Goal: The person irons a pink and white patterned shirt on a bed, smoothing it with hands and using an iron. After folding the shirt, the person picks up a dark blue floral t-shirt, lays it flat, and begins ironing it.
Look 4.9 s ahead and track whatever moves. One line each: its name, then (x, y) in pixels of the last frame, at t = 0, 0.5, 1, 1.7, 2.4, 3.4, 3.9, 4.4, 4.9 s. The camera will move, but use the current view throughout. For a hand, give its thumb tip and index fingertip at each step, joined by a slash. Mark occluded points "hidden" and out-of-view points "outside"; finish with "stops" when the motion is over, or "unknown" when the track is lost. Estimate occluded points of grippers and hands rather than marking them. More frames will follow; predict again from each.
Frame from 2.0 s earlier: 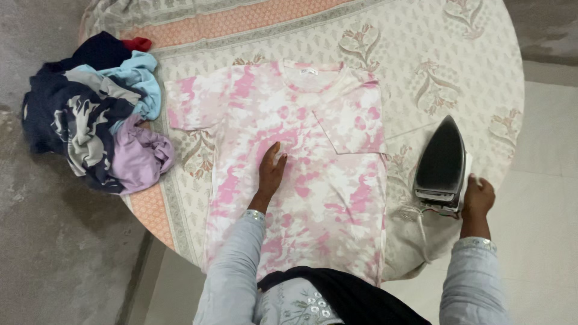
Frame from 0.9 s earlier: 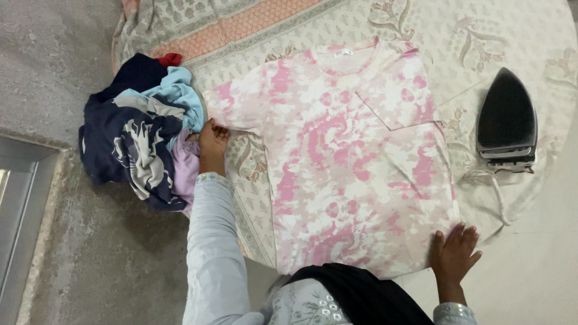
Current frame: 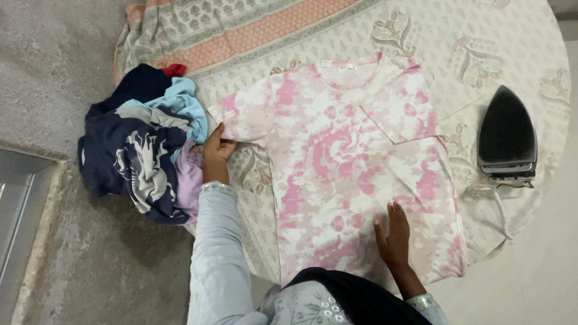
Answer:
left hand: (223, 120)/(224, 118) (267, 110)/(258, 89) (292, 145)/(288, 130) (313, 161)/(311, 147) (300, 127)/(291, 110) (307, 140)/(290, 118) (328, 182)/(320, 156) (329, 188)/(322, 167) (329, 165)/(315, 154)
right hand: (376, 222)/(391, 204) (371, 217)/(385, 199) (351, 171)/(358, 158) (340, 115)/(346, 110) (302, 133)/(316, 108) (321, 132)/(339, 110) (330, 176)/(349, 154) (474, 177)/(487, 171) (532, 160)/(536, 164)

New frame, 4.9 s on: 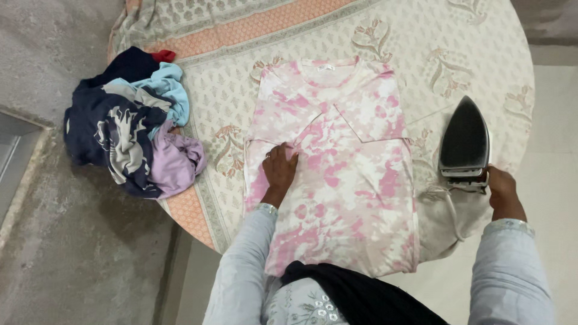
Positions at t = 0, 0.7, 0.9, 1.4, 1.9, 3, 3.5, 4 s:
left hand: (297, 155)/(285, 144) (291, 146)/(284, 137) (293, 144)/(285, 135) (294, 143)/(286, 135) (296, 143)/(293, 136) (278, 143)/(257, 130) (273, 140)/(256, 130) (271, 141)/(255, 130)
right hand: (490, 161)/(496, 166) (450, 119)/(453, 123) (330, 137)/(334, 121) (315, 112)/(315, 108) (323, 107)/(319, 103) (292, 113)/(298, 95) (273, 100)/(274, 80) (260, 98)/(259, 74)

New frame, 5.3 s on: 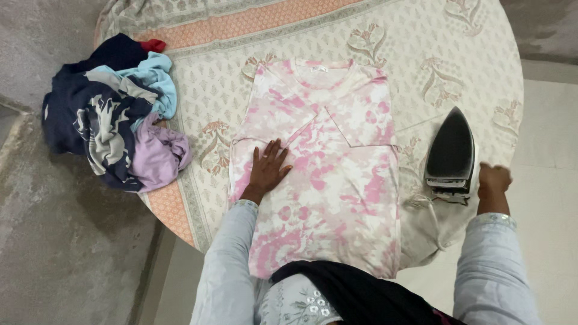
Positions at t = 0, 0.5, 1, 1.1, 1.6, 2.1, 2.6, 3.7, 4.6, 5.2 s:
white iron with black soleplate: (451, 155) (451, 153) (452, 143) (446, 143) (392, 136) (350, 112) (282, 114) (278, 106) (283, 105) (288, 110)
left hand: (290, 167)/(286, 149) (262, 168)/(258, 158) (286, 161)/(276, 141) (294, 165)/(285, 144) (289, 149)/(288, 147) (292, 177)/(293, 157) (253, 144)/(247, 130) stops
right hand: (487, 156)/(496, 160) (464, 171)/(466, 177) (461, 155)/(471, 152) (454, 154)/(464, 149) (403, 156)/(418, 144) (359, 132)/(375, 118) (290, 121)/(303, 107) (286, 111)/(300, 92) (290, 111)/(305, 97) (294, 116)/(309, 105)

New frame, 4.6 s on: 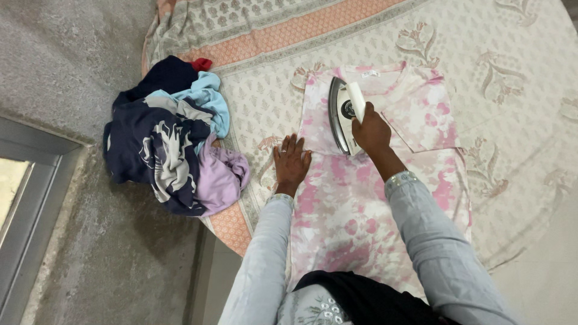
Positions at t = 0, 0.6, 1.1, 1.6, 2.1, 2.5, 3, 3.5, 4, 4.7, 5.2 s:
white iron with black soleplate: (348, 115) (353, 120) (353, 116) (329, 125) (323, 109) (323, 109) (327, 113) (327, 113) (330, 117) (336, 129) (335, 129)
right hand: (354, 120)/(369, 105) (358, 125)/(373, 113) (359, 121)/(372, 110) (338, 128)/(350, 109) (331, 110)/(342, 91) (332, 111)/(342, 93) (335, 115)/(345, 97) (337, 116)/(346, 98) (338, 119)/(348, 102) (342, 135)/(356, 117) (343, 135)/(354, 119)

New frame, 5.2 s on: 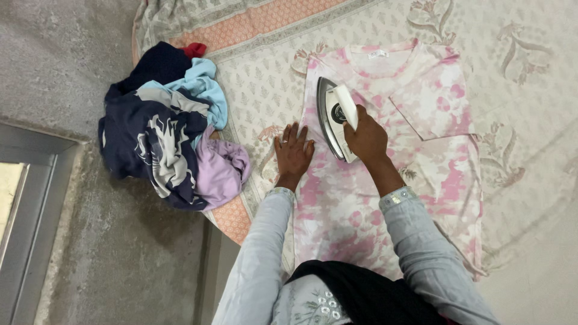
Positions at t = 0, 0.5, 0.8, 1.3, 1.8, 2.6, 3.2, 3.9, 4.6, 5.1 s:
white iron with black soleplate: (338, 118) (339, 116) (340, 110) (347, 112) (358, 124) (382, 146) (391, 156) (415, 190) (444, 189) (466, 191)
left hand: (312, 142)/(305, 127) (311, 143)/(305, 128) (311, 144)/(305, 129) (312, 144)/(305, 129) (311, 143)/(306, 128) (315, 143)/(310, 125) (336, 190)/(329, 169) (343, 193)/(335, 172) (375, 207)/(371, 186) (374, 210)/(369, 188)
right hand: (346, 125)/(359, 107) (348, 122)/(361, 103) (347, 115)/(359, 96) (355, 118)/(369, 100) (365, 132)/(380, 116) (389, 154)/(407, 140) (395, 166)/(414, 155) (420, 200)/(442, 193) (448, 198)/(470, 194) (470, 200)/(493, 198)

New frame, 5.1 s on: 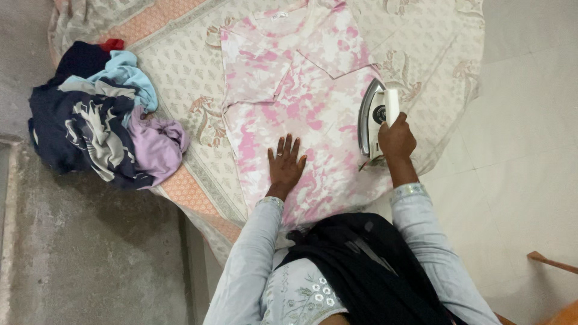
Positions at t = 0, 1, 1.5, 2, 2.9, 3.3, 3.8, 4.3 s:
white iron with black soleplate: (378, 117) (391, 144) (389, 145) (389, 146) (330, 145) (328, 146) (320, 149) (278, 91)
left hand: (305, 157)/(298, 139) (329, 156)/(322, 135) (341, 152)/(329, 128) (340, 158)/(328, 135) (281, 177)/(267, 162) stops
right hand: (383, 124)/(401, 116) (397, 153)/(416, 145) (395, 156)/(414, 147) (393, 156)/(412, 148) (338, 153)/(348, 135) (338, 155)/(346, 138) (330, 154)/(340, 137) (283, 90)/(293, 72)

